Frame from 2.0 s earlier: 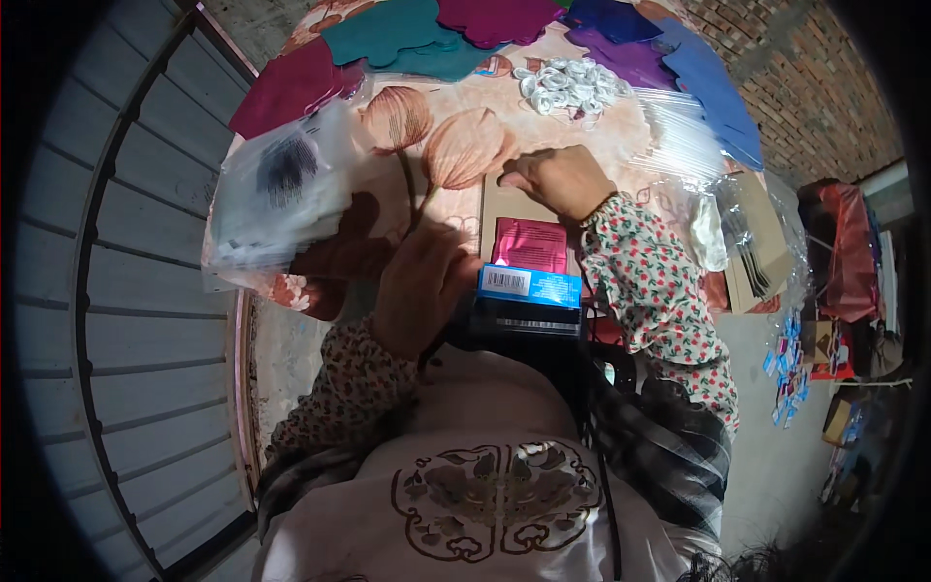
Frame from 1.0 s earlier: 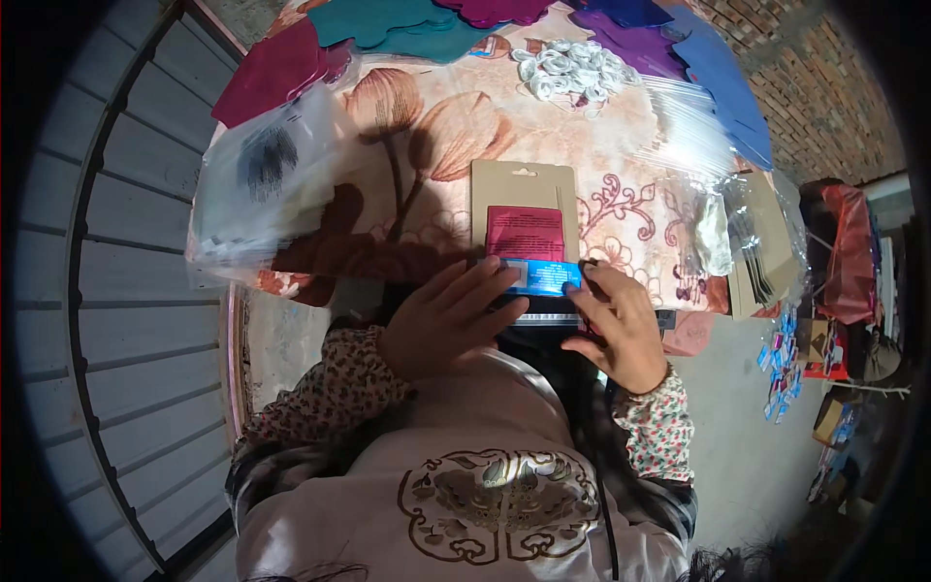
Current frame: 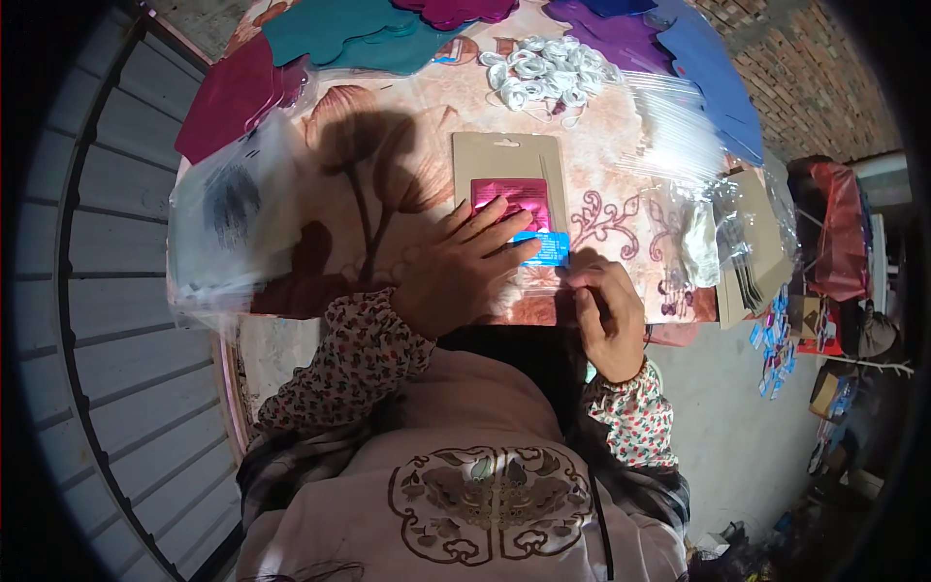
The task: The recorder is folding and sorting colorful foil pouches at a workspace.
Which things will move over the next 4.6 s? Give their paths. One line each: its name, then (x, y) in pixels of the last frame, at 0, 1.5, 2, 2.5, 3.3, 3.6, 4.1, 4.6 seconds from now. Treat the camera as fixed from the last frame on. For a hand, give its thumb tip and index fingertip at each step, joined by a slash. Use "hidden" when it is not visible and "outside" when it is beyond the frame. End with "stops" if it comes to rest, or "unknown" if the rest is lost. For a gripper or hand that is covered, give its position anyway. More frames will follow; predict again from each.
clear packet with cardboard backing, pink foil and blue label: (511, 199) (509, 200) (501, 212) (498, 235) (492, 232) (489, 230) (497, 226) (508, 273)
left hand: (508, 268)/(534, 244) (512, 275)/(537, 244) (500, 312)/(522, 272) (464, 328)/(473, 313) (458, 289)/(459, 273) (465, 322)/(474, 295) (462, 327)/(471, 300) (487, 358)/(508, 335)
right hand: (583, 294)/(574, 286) (575, 296)/(573, 285) (559, 362)/(566, 352) (572, 370)/(583, 362) (554, 286)/(574, 283) (556, 277)/(576, 274) (503, 327)/(508, 284) (533, 350)/(534, 318)

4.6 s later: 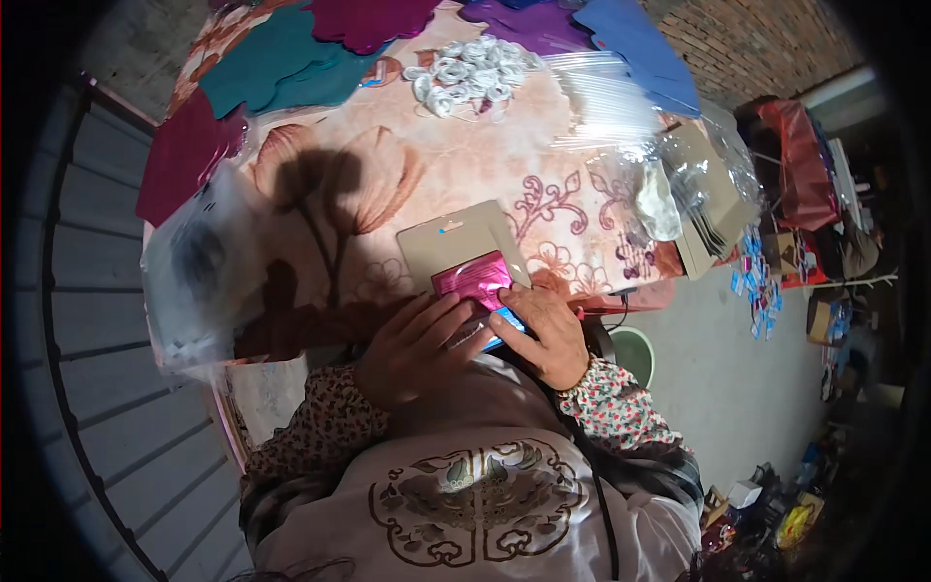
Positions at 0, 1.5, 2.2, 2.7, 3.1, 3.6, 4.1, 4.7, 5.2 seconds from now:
clear packet with cardboard backing, pink foil and blue label: (468, 271) (698, 169) (688, 148) hidden hidden hidden hidden (700, 174) (700, 174)
pink foil star balloon: (186, 157) (186, 157) (186, 157) (186, 157) (177, 161) (196, 154) (168, 174) (174, 135) (165, 143)
left hand: (465, 355)/(479, 329) (424, 295)/(428, 278) (429, 314)/(434, 297) (425, 311)/(430, 291) (310, 394)/(306, 376) (176, 368)/(177, 357) (212, 185)/(206, 172) (181, 166)/(198, 138) (223, 184)/(207, 147)
right hand: (509, 340)/(502, 308) (672, 204)/(675, 188) (688, 196)/(688, 183) (499, 45)/(508, 54) (198, 147)/(203, 123) (215, 158)/(220, 148) (205, 196)/(205, 194) (221, 135)/(188, 71) (195, 100)/(183, 95)

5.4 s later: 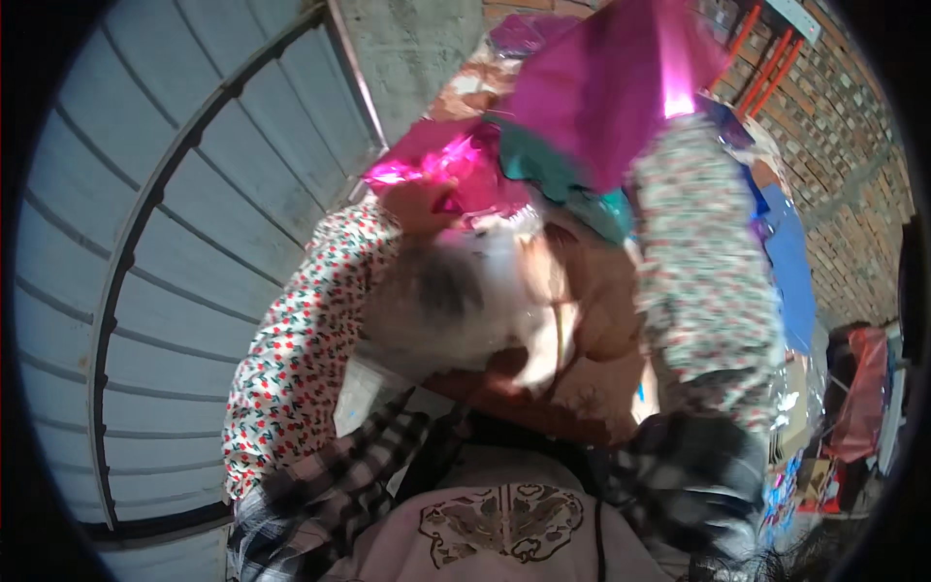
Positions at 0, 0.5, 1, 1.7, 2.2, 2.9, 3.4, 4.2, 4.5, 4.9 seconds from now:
pink foil star balloon: (611, 87) (670, 355) (600, 374) (678, 394) stops
teal foil star balloon: (543, 153) (543, 153) (543, 153) (518, 152) (512, 141) (608, 376) (596, 377) stops
left hand: (459, 228)/(453, 183) (443, 224)/(446, 185) (468, 212)/(479, 179) (486, 208)/(488, 188) (514, 194)/(524, 177) (526, 185)/(538, 159) (489, 396)/(530, 355) (436, 337)/(454, 290) (484, 265)/(514, 227) (580, 202)/(592, 184)
right hand: (584, 26)/(577, 29) (710, 379)/(715, 367) (599, 421)/(605, 384) (531, 192)/(539, 186) (540, 160)/(544, 166) (560, 409)/(569, 407) (742, 416)/(747, 408) (747, 415)/(751, 411) (747, 297)/(753, 284) (622, 175)/(626, 174)

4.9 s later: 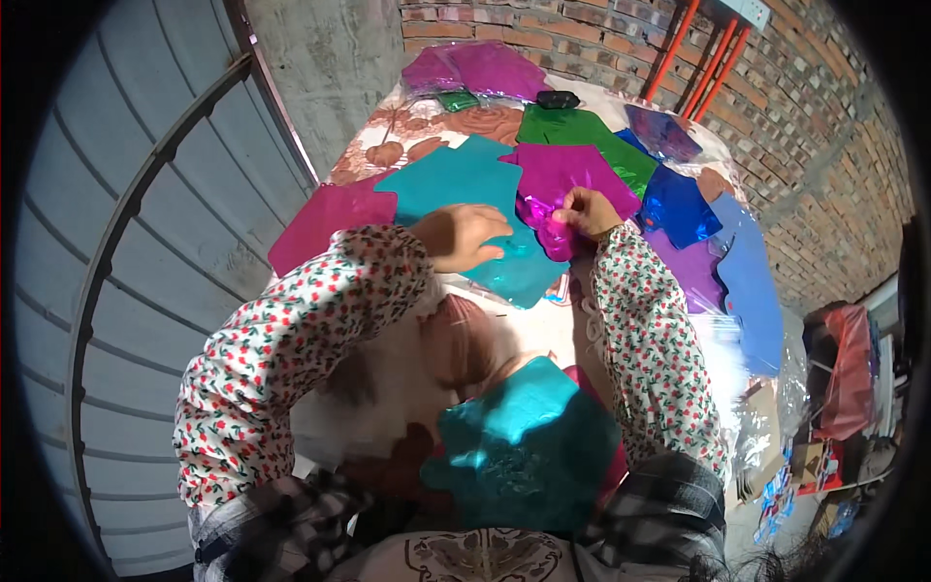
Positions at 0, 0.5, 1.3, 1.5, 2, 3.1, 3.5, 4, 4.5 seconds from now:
magenta foil star balloon: (570, 186) (575, 193) (561, 441) (549, 437) (547, 424) stops
green foil star balloon: (582, 134) (582, 134) (582, 134) (582, 134) (582, 137) (649, 120) (627, 113) (586, 155) (578, 434)
green foil star balloon: hidden hidden hidden hidden hidden (614, 145) (615, 138) (555, 117) (564, 102)
left hand: (495, 254)/(509, 231) (564, 194)/(569, 176) (556, 228)/(550, 198) (564, 238)/(553, 206) (567, 241)/(566, 206) (568, 228)/(569, 190) (625, 211)/(614, 174) (523, 107)/(534, 103) (504, 88)/(525, 89)
right hand: (553, 211)/(559, 209) (562, 196)/(562, 205) (514, 493)/(513, 484) (508, 491)/(501, 474) (628, 175)/(632, 168) (683, 57)/(671, 57) (655, 78)/(658, 83) (693, 214)/(700, 217) (550, 490)/(560, 479)

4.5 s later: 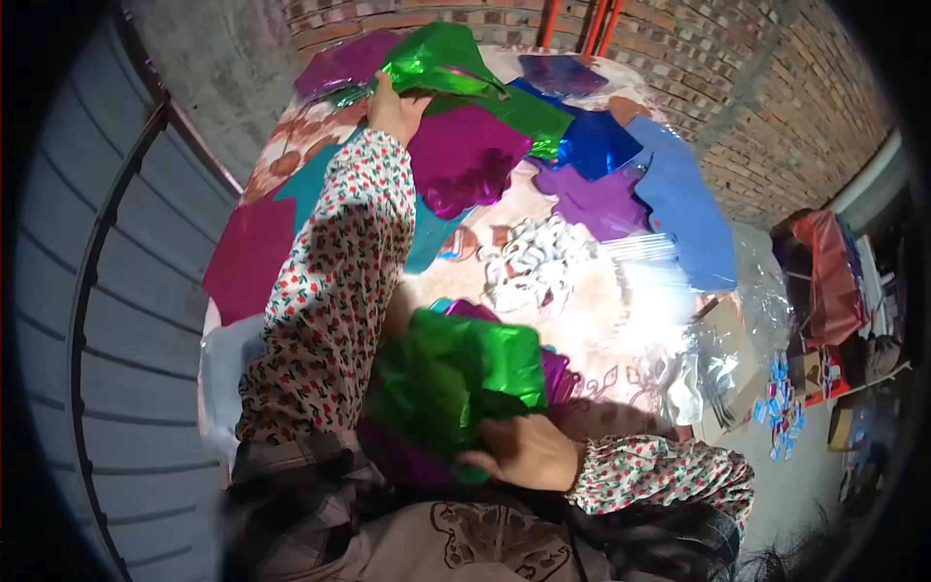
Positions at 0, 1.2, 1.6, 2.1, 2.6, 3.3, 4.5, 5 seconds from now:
green foil star balloon: (458, 381) (416, 373) stops
green foil star balloon: (441, 64) (475, 110) stops
dark blue foil star balloon: (596, 143) (713, 59) (548, 379) (569, 443) stops
light purple foil star balloon: (596, 201) (596, 201) (596, 201) (617, 193) (607, 186) (547, 363) (667, 268) (670, 340)
light purple foil star balloon: hidden hidden hidden hidden hidden hidden (661, 242) (676, 320)
left hand: (380, 68)/(405, 62) (569, 186)/(567, 167) (541, 169)/(547, 156) (541, 181)/(555, 172) (535, 173)/(548, 163) (558, 194)/(556, 177) (688, 171)/(675, 140) (706, 299)/(709, 249)
right hand: (484, 448)/(495, 436) (728, 81)/(723, 68) (488, 451)/(500, 448) (558, 180)/(576, 177) (563, 168)/(575, 173) (516, 414)/(509, 408) (711, 269)/(702, 257) (691, 247)/(686, 253)

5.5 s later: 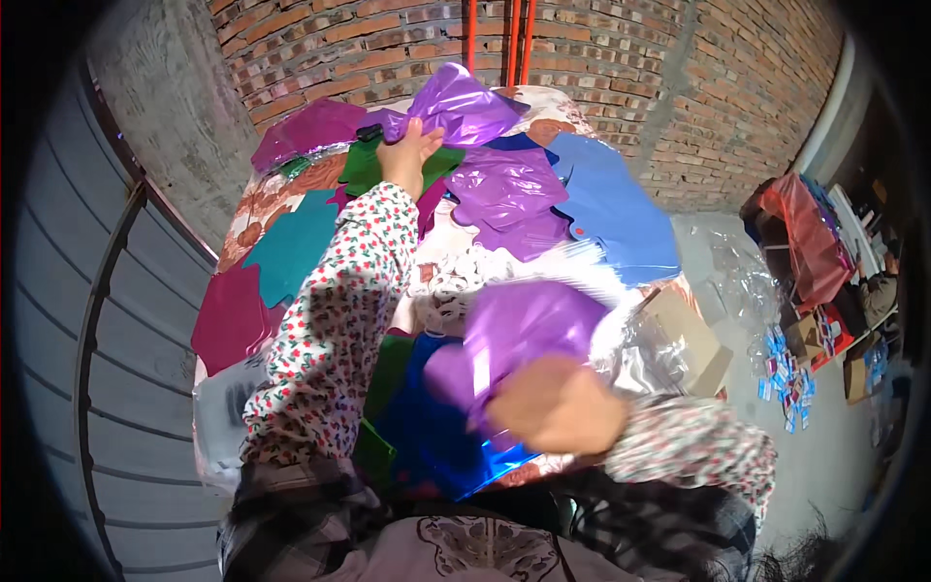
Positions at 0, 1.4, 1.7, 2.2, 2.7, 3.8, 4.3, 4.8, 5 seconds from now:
light purple foil star balloon: (521, 342) (474, 427) (474, 427) (474, 427) (474, 427) (474, 427) (424, 388) (437, 444) (440, 442)
light purple foil star balloon: (454, 109) (495, 148) stops
light blue foil star balloon: (614, 208) (705, 120) (733, 132) (423, 465) (380, 483) (377, 477) (391, 472) (381, 492) (388, 490)
left hand: (417, 120)/(421, 123) (601, 252)/(597, 232) (585, 236)/(579, 216) (356, 462)/(356, 422) (412, 518)/(420, 501) (413, 489)/(440, 484) (393, 474)/(405, 474) (395, 459)/(420, 484) (398, 460)/(422, 485)
right hand: (512, 415)/(506, 404) (727, 164)/(722, 167) (755, 147)/(749, 134) (514, 413)/(518, 400) (468, 470)/(471, 435) (457, 465)/(452, 447) (474, 449)/(468, 439) (487, 471)/(464, 463) (496, 466)/(470, 459)

